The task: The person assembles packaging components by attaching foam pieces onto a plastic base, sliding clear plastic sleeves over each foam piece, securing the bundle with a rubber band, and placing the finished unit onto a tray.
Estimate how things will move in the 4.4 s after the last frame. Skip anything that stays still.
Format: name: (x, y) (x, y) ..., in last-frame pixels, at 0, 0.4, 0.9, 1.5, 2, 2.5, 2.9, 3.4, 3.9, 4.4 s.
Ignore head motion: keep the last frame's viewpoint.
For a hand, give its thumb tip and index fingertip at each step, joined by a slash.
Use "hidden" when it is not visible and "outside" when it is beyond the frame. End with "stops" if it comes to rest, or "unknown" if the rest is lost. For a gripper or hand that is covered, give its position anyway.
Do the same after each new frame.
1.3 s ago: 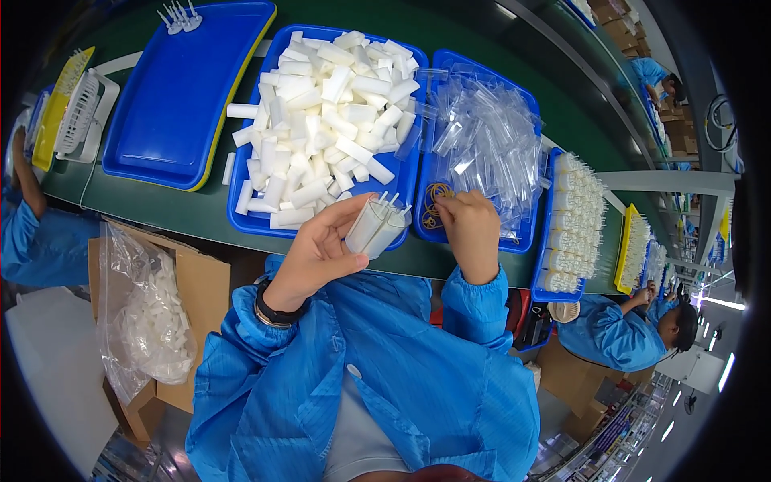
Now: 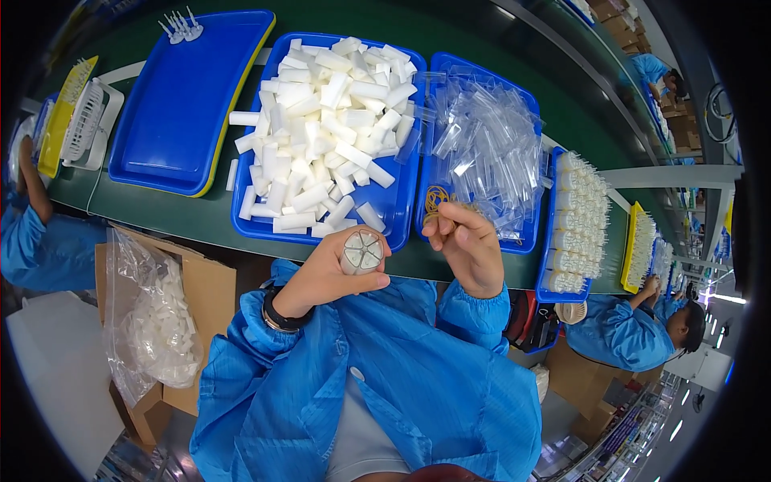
bundle of white foam pieces in clear sleeves: (363, 253) (365, 257) (369, 260) (348, 242) (353, 236) (375, 257) (377, 247) (381, 256) (373, 250) (372, 246)
yellow rubber band: (437, 225) (426, 242) hidden hidden (385, 259) hidden hidden hidden (353, 250) hidden
left hand: (389, 284)/(386, 256) (391, 284)/(391, 250) (392, 278)/(382, 211) (379, 266)/(367, 200) (362, 251)/(376, 220) (378, 272)/(384, 202) (376, 266)/(379, 188) (371, 268)/(374, 194) (384, 263)/(347, 176) (394, 254)/(386, 188)
right hand: (460, 231)/(443, 205) (431, 259)/(439, 242) (372, 292)/(367, 249) (377, 259)/(385, 234) (446, 283)/(423, 289) (391, 282)/(382, 227) (376, 276)/(379, 214) (365, 267)/(375, 231) (354, 270)/(370, 224) (366, 276)/(380, 220)

